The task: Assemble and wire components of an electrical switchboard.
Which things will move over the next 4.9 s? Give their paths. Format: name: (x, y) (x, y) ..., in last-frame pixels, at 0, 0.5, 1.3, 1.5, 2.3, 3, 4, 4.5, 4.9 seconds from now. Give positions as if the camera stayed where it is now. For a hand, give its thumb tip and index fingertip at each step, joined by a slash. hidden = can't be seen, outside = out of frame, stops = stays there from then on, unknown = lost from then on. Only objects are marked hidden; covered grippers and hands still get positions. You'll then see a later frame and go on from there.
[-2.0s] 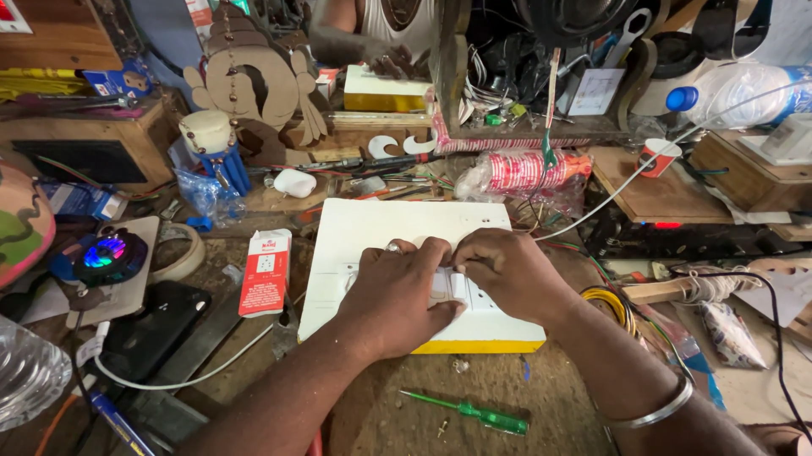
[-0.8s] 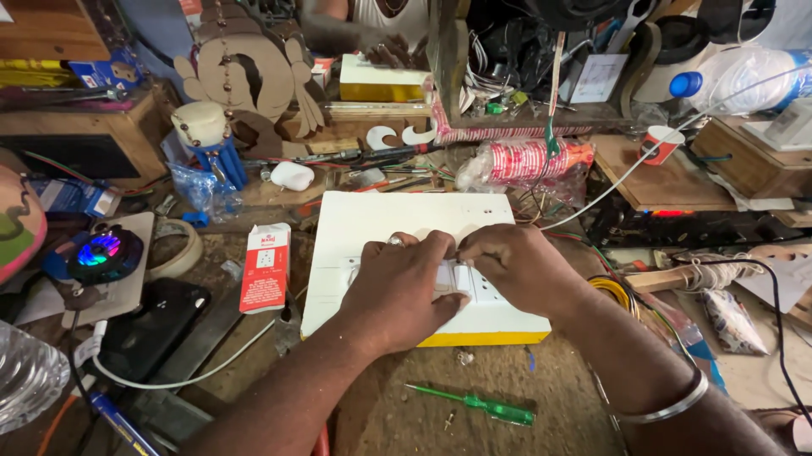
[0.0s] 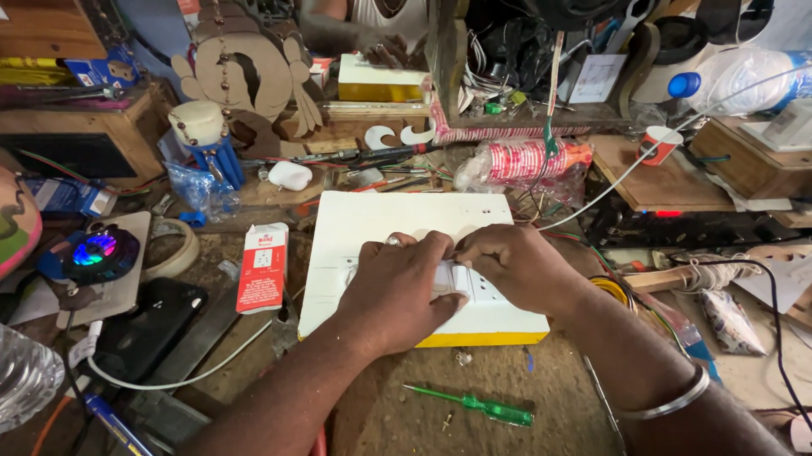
left hand: (460, 304)/(444, 253) (455, 280)/(452, 256) (454, 299)/(446, 264) (452, 307)/(443, 258) (449, 309)/(443, 259) (451, 303)/(444, 254) (484, 304)/(472, 305) (476, 306)/(469, 310) (478, 302)/(466, 303)
right hand: (469, 261)/(463, 259) (472, 268)/(460, 261) (466, 261)/(460, 250) (479, 272)/(472, 258) (473, 302)/(466, 299) (488, 370)/(473, 362) (492, 309)/(495, 300) (489, 311)/(499, 292) (490, 301)/(495, 297)

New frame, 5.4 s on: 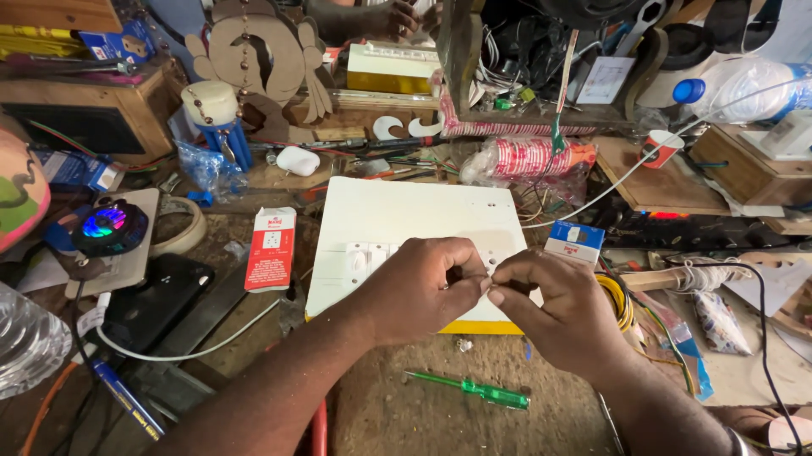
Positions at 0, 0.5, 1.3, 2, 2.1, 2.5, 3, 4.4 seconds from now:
green tester screwdriver: (477, 389) (477, 389) (477, 389) (477, 389) (477, 389) (477, 389) (473, 371) (485, 210)
left hand: (483, 288)/(472, 288) (483, 286)/(473, 287) (481, 287)/(471, 288) (470, 303)/(470, 301) (463, 330)/(464, 325) (427, 327)/(436, 329) (459, 284)/(448, 245) (467, 290)/(445, 246)
right hand: (496, 292)/(499, 283) (495, 291)/(496, 284) (494, 291)/(494, 288) (503, 306)/(503, 298) (499, 323)/(499, 316) (486, 370)/(478, 350) (494, 388)/(489, 365) (484, 204)/(490, 176)

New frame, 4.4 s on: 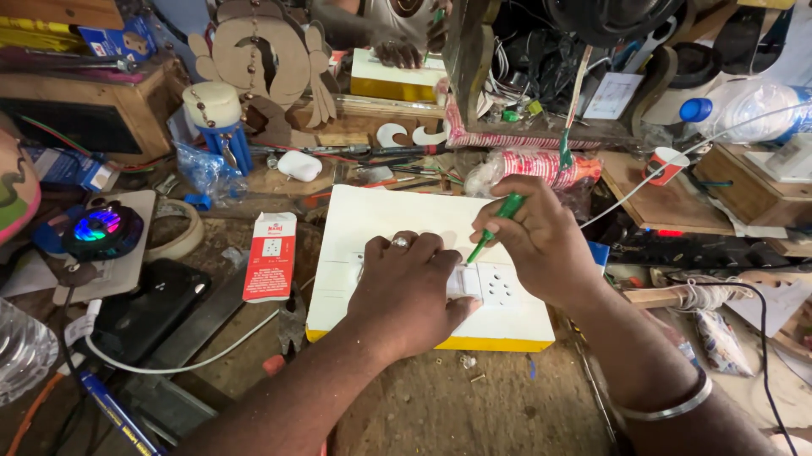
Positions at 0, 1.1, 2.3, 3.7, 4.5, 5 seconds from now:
green tester screwdriver: (494, 227) (487, 226) (491, 226) (498, 230) (491, 351) (489, 325)
right hand: (492, 220)/(499, 192) (482, 228)/(487, 203) (485, 236)/(488, 195) (502, 215)/(503, 186) (496, 384)/(489, 370) (495, 370)/(491, 360)

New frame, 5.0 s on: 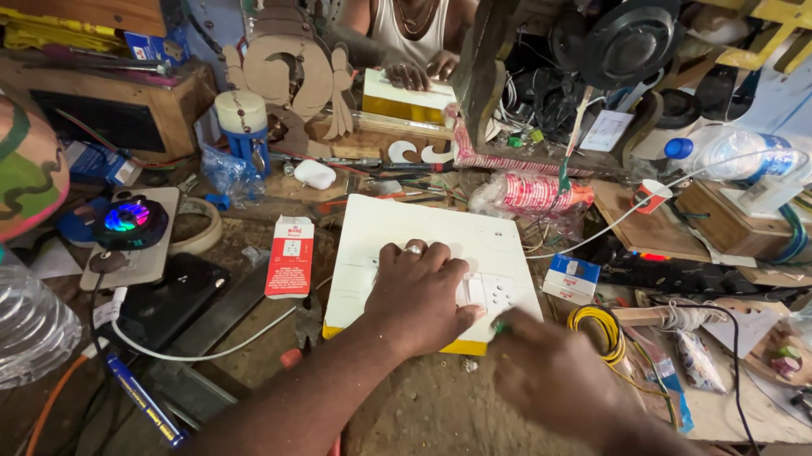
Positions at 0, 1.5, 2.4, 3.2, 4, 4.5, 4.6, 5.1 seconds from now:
green tester screwdriver: (499, 327) (489, 251) (497, 258) (494, 253) (523, 231) (504, 233) stops
right hand: (500, 371)/(497, 361) (475, 271)/(477, 266) (482, 270)/(476, 261) (477, 275)/(477, 271) (525, 208)/(531, 178) (505, 218)/(518, 195) stops

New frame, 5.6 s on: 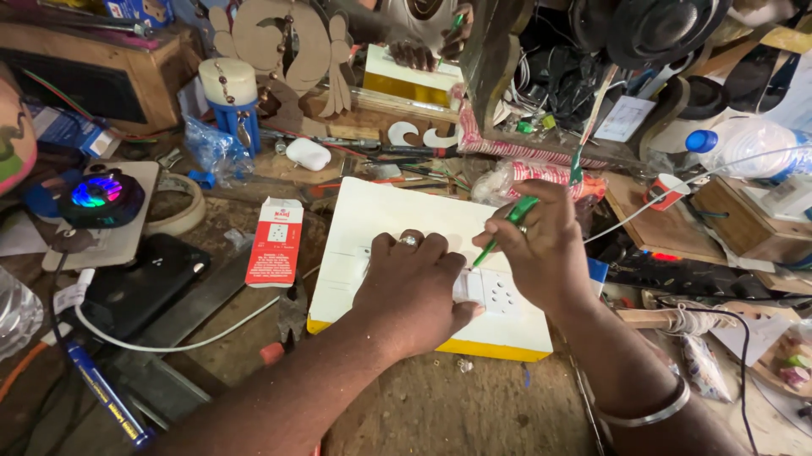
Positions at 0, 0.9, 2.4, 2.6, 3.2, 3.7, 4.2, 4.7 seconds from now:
green tester screwdriver: (504, 229) (546, 226) (483, 411) stops
small blue and white cardboard box: (595, 275) (595, 275) (595, 275) (586, 284) (559, 283) (574, 281) (638, 314) (545, 367)
left hand: (473, 312)/(455, 271) (475, 310)/(463, 263) (481, 310)/(465, 258) (481, 302)/(464, 255) (497, 266)/(493, 232) (494, 280)/(497, 247) (482, 291)/(524, 255) (443, 352)/(453, 330)
right hand: (493, 226)/(521, 190) (529, 216)/(546, 171) (566, 278)/(571, 234) (569, 301)/(557, 249) (483, 310)/(507, 230) (500, 314)/(508, 228) (517, 315)/(529, 239) (507, 363)/(493, 293)

